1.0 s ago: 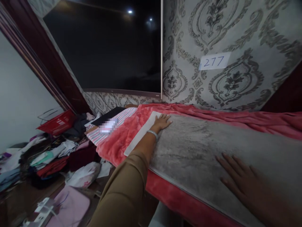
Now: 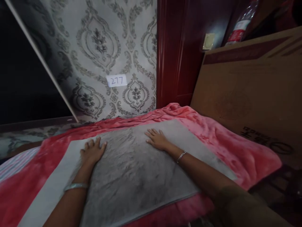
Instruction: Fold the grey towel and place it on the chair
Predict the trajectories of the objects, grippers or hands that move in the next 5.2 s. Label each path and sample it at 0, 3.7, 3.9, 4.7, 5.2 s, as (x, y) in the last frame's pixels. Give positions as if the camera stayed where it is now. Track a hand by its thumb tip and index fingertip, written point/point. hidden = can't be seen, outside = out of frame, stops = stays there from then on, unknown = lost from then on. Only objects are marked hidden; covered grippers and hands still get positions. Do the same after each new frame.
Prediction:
grey towel: (142, 167) (161, 165) (166, 154) (162, 154) (162, 156)
left hand: (104, 141)/(98, 137) (89, 166)/(99, 154) (127, 172)/(134, 164) (135, 192)/(141, 179) (132, 180)/(137, 171)
right hand: (146, 140)/(144, 132) (177, 153)/(174, 150) (162, 158)/(161, 157) (163, 164)/(162, 161) (163, 164)/(162, 161)

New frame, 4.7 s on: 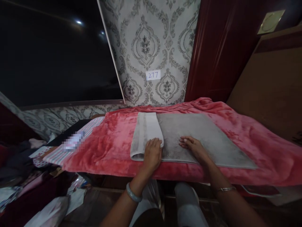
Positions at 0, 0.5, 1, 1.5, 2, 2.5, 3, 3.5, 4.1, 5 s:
left hand: (159, 149)/(163, 144) (158, 139)/(162, 136) (166, 154)/(172, 150) (168, 155)/(173, 152) (165, 155)/(172, 151) (170, 152)/(174, 151) (149, 148)/(153, 139) (143, 157)/(142, 143) (139, 156)/(141, 145) (161, 153)/(165, 151)
right hand: (181, 140)/(181, 139) (181, 140)/(181, 139) (180, 140)/(180, 139) (179, 140)/(180, 139) (169, 129)/(168, 126) (166, 125)/(162, 119) (167, 128)/(167, 122) (171, 137)/(171, 129) (172, 138)/(172, 131) (178, 149)/(175, 149)

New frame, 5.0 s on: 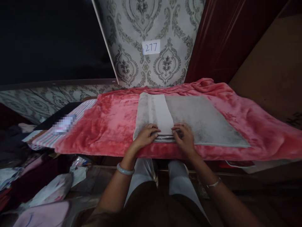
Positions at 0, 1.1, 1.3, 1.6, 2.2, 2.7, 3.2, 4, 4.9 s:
left hand: (157, 135)/(161, 133) (149, 124)/(148, 128) (149, 123)/(148, 127) (149, 123)/(147, 127) (156, 127)/(153, 127) (155, 130)/(157, 129) (152, 128)/(153, 129) (153, 125)/(153, 129) (150, 121)/(150, 122)
right hand: (174, 130)/(172, 130) (162, 138)/(156, 137) (161, 134)/(159, 134) (157, 132)/(158, 132) (160, 127)/(160, 129) (158, 121)/(161, 125) (158, 124)/(162, 127) (156, 122)/(161, 125) (171, 132)/(175, 137)

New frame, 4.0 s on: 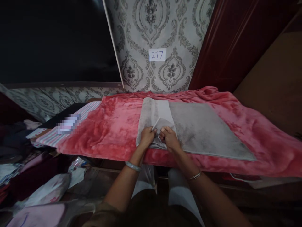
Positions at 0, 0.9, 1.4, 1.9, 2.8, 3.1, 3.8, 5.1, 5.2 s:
left hand: (156, 130)/(156, 135) (153, 126)/(153, 128) (153, 126)/(154, 127) (154, 126)/(154, 126) (152, 125)/(151, 125) (156, 129)/(153, 127) (155, 129)/(153, 127) (153, 128)/(151, 125) (153, 127)/(151, 124)
right hand: (160, 128)/(164, 132) (175, 140)/(179, 145) (213, 195)/(218, 204) (227, 195)/(227, 193) (154, 134)/(155, 134) (154, 134)/(156, 133) (157, 130)/(158, 132) (184, 179)/(186, 185) (194, 178)/(197, 185)

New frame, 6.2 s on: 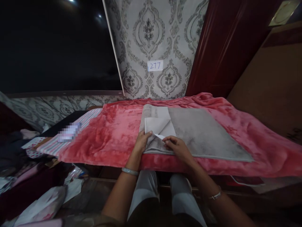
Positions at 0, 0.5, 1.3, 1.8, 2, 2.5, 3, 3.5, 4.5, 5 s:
left hand: (154, 132)/(153, 131) (160, 137)/(160, 135) (146, 126)/(145, 127) (163, 147)/(168, 144) (163, 150)/(168, 145) (157, 141)/(157, 131) (157, 126)/(155, 120) (157, 125)/(154, 120) (153, 114)/(151, 110) (153, 114)/(153, 110)
right hand: (165, 143)/(162, 142) (175, 139)/(173, 139) (152, 140)/(147, 140) (177, 134)/(175, 131) (176, 135)/(173, 130) (165, 133)/(165, 123) (159, 140)/(160, 129) (162, 131)/(159, 125) (158, 121)/(158, 116) (157, 114)/(158, 109)

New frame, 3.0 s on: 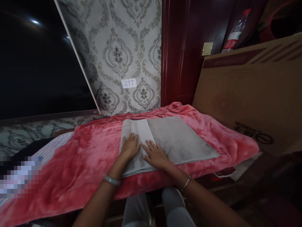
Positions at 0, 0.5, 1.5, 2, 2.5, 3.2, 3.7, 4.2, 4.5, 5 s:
left hand: (138, 142)/(137, 136) (139, 141)/(136, 135) (134, 129)/(132, 125) (134, 130)/(133, 126) (135, 129)/(133, 126) (136, 149)/(134, 141) (137, 151)/(135, 142) (139, 160)/(139, 150) (139, 160)/(137, 149) (141, 163)/(136, 149)
right hand: (142, 157)/(142, 145) (144, 147)/(141, 140) (140, 136)/(139, 130) (138, 129)/(138, 124) (137, 136)/(141, 130) (139, 143)/(141, 135) (144, 158)/(145, 147) (149, 158)/(147, 148) (149, 153)/(145, 145) (133, 136)/(134, 130)

